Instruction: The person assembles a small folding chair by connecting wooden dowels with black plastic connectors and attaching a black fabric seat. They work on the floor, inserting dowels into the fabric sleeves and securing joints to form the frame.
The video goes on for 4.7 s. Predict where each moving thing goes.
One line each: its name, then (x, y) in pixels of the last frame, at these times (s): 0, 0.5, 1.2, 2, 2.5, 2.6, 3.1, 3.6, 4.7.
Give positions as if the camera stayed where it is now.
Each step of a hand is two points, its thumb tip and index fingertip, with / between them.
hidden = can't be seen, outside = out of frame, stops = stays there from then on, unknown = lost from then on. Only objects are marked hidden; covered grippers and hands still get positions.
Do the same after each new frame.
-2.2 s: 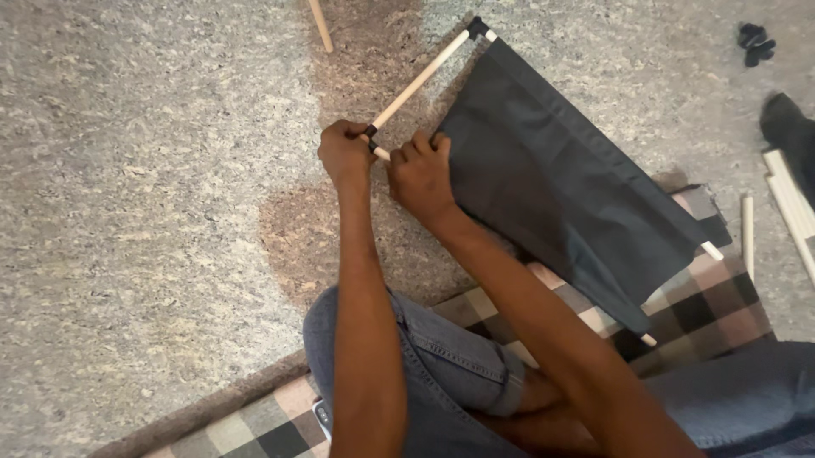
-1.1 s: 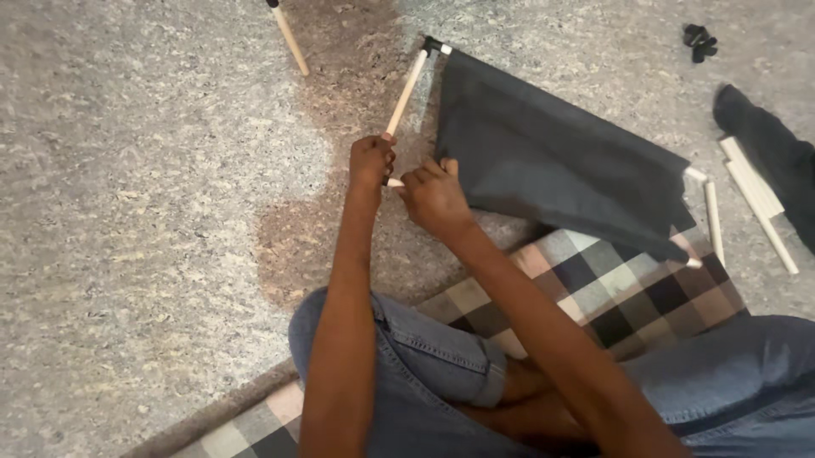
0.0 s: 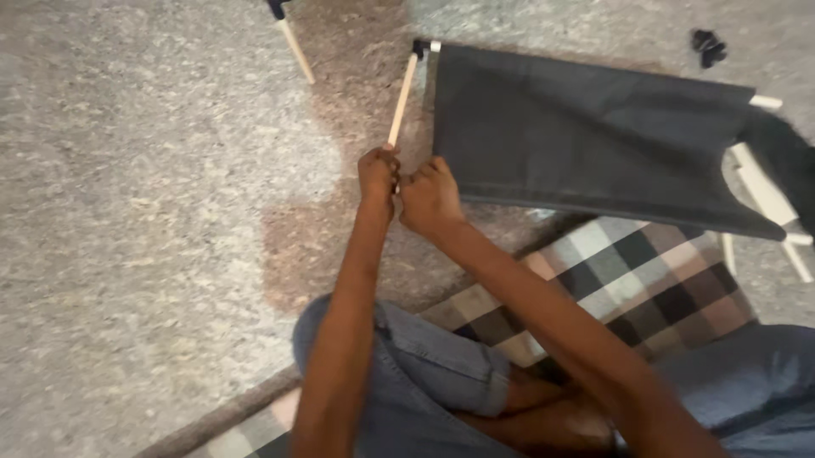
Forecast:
black fabric seat with side dowels: (586, 137) (556, 177) (536, 190) (517, 215) (506, 273) (511, 289) (515, 314) (496, 296) (496, 295)
cross dowel with black end connectors: (401, 104) (425, 114) (425, 114) (432, 76) (451, 109) (452, 128) (420, 137) (404, 132) (398, 136)
left hand: (390, 149)/(399, 150) (371, 127)/(359, 117) (484, 218)/(464, 208) (419, 185)/(414, 179) (401, 216)/(370, 187) (400, 234)/(364, 206) (443, 162)/(428, 128) (456, 117)/(467, 86) (444, 114)/(463, 88)
right hand: (403, 197)/(410, 188) (638, 212)/(650, 172) (680, 191)/(675, 184) (695, 258)/(674, 243) (646, 373)/(638, 375) (661, 396)/(644, 385) (659, 420)/(662, 402) (652, 417)/(641, 403) (656, 418)/(647, 404)

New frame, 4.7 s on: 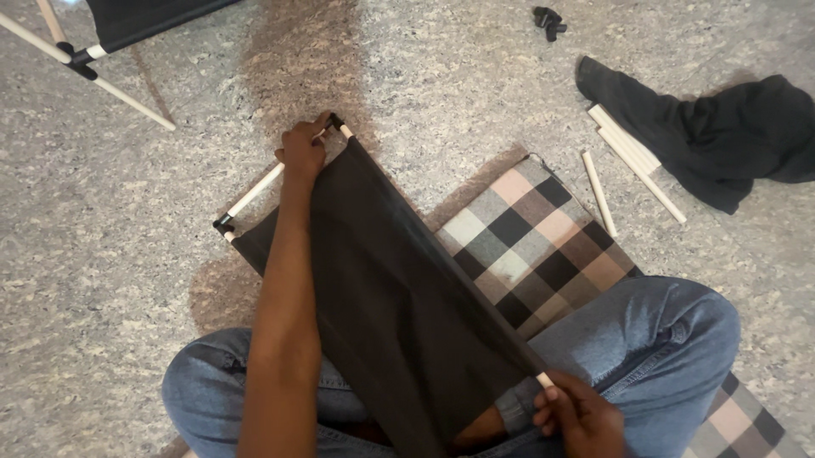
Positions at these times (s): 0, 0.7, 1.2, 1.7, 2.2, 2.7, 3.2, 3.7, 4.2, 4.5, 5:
black fabric seat with side dowels: (385, 305) (385, 303) (393, 301) (397, 301) (401, 301) (396, 298) (381, 266) (348, 198) (349, 193) stops
cross dowel with black end connectors: (278, 172) (277, 171) (278, 175) (283, 181) (281, 182) (278, 176) (278, 137) (227, 117) stops
left hand: (317, 142)/(328, 114) (315, 146)/(328, 114) (325, 136)/(326, 113) (334, 132)/(342, 121) (338, 129)/(342, 120) (334, 129)/(340, 118) (353, 116)/(349, 78) (384, 296)/(381, 246) (365, 306)/(371, 255) (362, 298)/(364, 252) (345, 269)/(316, 240)
right hand: (553, 388)/(548, 376) (555, 387)/(548, 375) (572, 378)/(571, 362) (567, 369)/(574, 355) (575, 367)/(581, 351) (581, 369)/(576, 357) (535, 347)/(533, 364) (506, 214)/(508, 212) (511, 212)/(514, 202) stops

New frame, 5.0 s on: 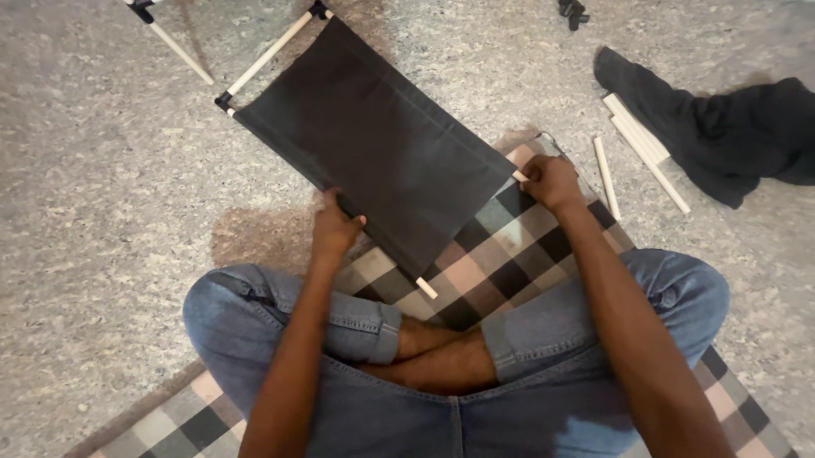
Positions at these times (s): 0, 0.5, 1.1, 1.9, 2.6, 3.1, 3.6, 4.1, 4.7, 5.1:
black fabric seat with side dowels: (372, 145) (372, 139) (391, 108) (388, 102) (372, 74) (375, 78) (375, 76) (377, 77) (371, 79) (370, 85)
cross dowel with black end connectors: (269, 55) (274, 45) (254, 22) (254, 22) (254, 22) (254, 22) (254, 22) (254, 22) (254, 22) (241, 28)
black plastic corner connector: (576, 18) (576, 18) (576, 18) (528, 100) (467, 205) (460, 208) (464, 209) (459, 212) (457, 213) (447, 217)
left hand: (361, 218)/(337, 189) (354, 208)/(334, 185) (430, 269)/(444, 263) (444, 261)/(456, 256) (431, 206)/(448, 193) (432, 209)/(452, 193) (429, 208)/(450, 193) (428, 206)/(446, 195) (426, 205)/(433, 187) (415, 191)/(418, 195)
right hand: (524, 187)/(529, 174) (523, 179)/(522, 162) (575, 116)/(573, 101) (565, 72)/(559, 69) (476, 221)/(472, 192) (461, 225)/(456, 202) (459, 226)/(459, 205) (457, 225)/(457, 206) (453, 229)/(454, 208) (446, 234)/(445, 211)

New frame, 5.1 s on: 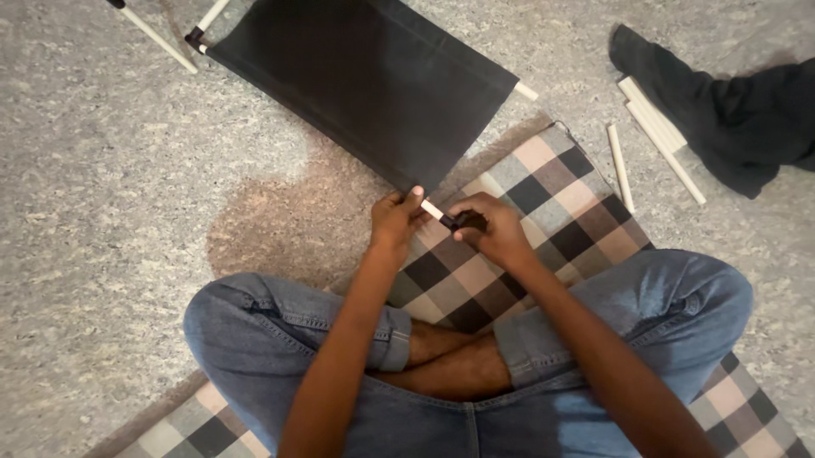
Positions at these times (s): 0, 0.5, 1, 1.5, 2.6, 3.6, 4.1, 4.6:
black fabric seat with side dowels: (367, 74) (367, 75) (386, 72) (388, 92) (379, 65) (388, 101) (378, 99) (383, 96)
cross dowel with black end connectors: (216, 10) (219, 6) outside outside outside stops
black plastic corner connector: (457, 223) (455, 228) (442, 239) (413, 260) (381, 272) stops
black plastic corner connector: hidden hidden hidden hidden hidden (539, 194) (511, 203) (512, 202)
left hand: (418, 189)/(421, 192) (422, 195)/(424, 203) (417, 200)/(417, 209) (396, 224)/(384, 211) (384, 167)/(379, 174) (484, 232)/(484, 221) (496, 184)/(509, 183) (500, 181)/(516, 175)
right hand: (454, 237)/(452, 212) (457, 235)/(448, 214) (437, 256)/(436, 231) (443, 233)/(443, 224) (570, 5)/outside (533, 207)/(526, 186) (516, 213)/(515, 198) (517, 209)/(516, 200)

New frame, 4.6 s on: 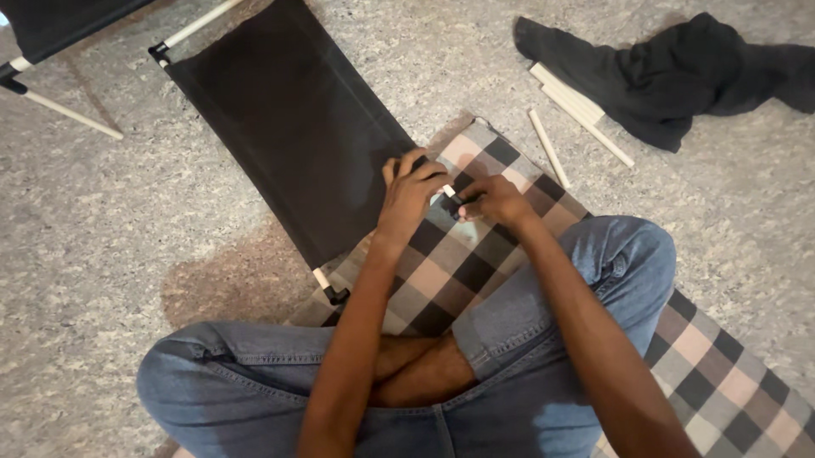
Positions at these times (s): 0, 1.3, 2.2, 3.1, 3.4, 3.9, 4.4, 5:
black fabric seat with side dowels: (301, 130) (290, 141) (284, 162) (308, 164) (308, 164) (300, 162) (398, 288) (507, 338)
cross dowel with black end connectors: (208, 18) (197, 29) (175, 52) (187, 41) (187, 41) (159, 45) (175, 289) (239, 312)
black plastic corner connector: (336, 296) (335, 309) hidden hidden (364, 308) (369, 295) hidden hidden
black plastic corner connector: (456, 206) (452, 207) (452, 208) (468, 200) (468, 200) (462, 187) hidden hidden
left hand: (435, 188)/(450, 181) (438, 193)/(448, 189) (435, 195)/(447, 195) (415, 177)/(412, 147) (305, 231)/(255, 218) (308, 220)/(293, 218) (450, 333)/(456, 322) (514, 335)/(513, 327)
right hand: (463, 212)/(461, 203) (463, 207)/(458, 195) (459, 217)/(459, 199) (589, 154)/(606, 128) (573, 130)/(598, 115) (456, 186)/(458, 181) (549, 159)/(538, 150) (718, 254)/(708, 238)

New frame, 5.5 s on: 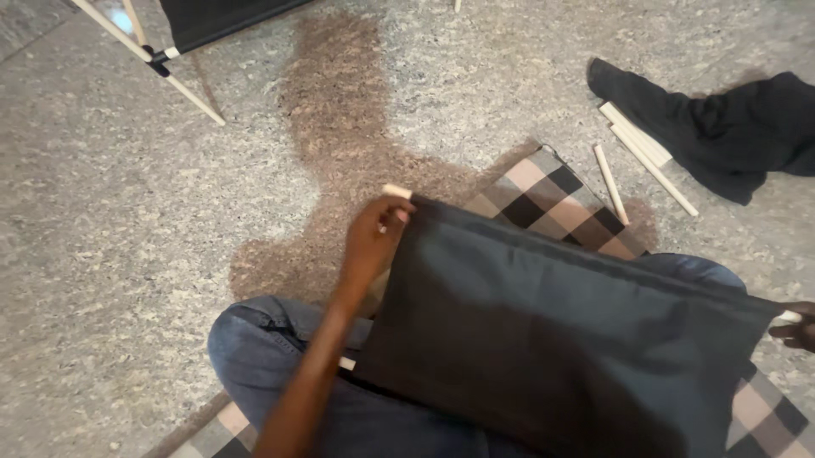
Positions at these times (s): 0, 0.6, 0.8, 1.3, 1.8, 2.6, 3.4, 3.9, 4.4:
black fabric seat with side dowels: (560, 337) (540, 341) (543, 339) (526, 323) (518, 319) (510, 319) (526, 320) (506, 209) (390, 141)
cross dowel with black end connectors: (346, 266) (356, 274) (354, 275) (345, 259) (338, 256) (334, 260) (335, 274) (322, 138) (302, 34)
black plastic corner connector: hidden hidden (788, 315) (746, 306) (739, 305) (727, 302) hidden hidden (524, 205)
left hand: (405, 212)/(407, 204) (390, 202)/(396, 195) (389, 201)/(396, 194) (377, 179)/(383, 163) (362, 168)/(373, 159) (369, 158)/(375, 174) (362, 198)/(370, 192) (242, 174)/(252, 187) (298, 181)/(289, 201)
right hand: (746, 326)/(746, 304) (751, 304)/(769, 267) (508, 252)/(509, 217) (400, 185)/(392, 166) (397, 175)/(392, 161) (398, 182)/(395, 175) (578, 235)/(572, 230) (569, 130)/(561, 136) (462, 118)/(466, 107)

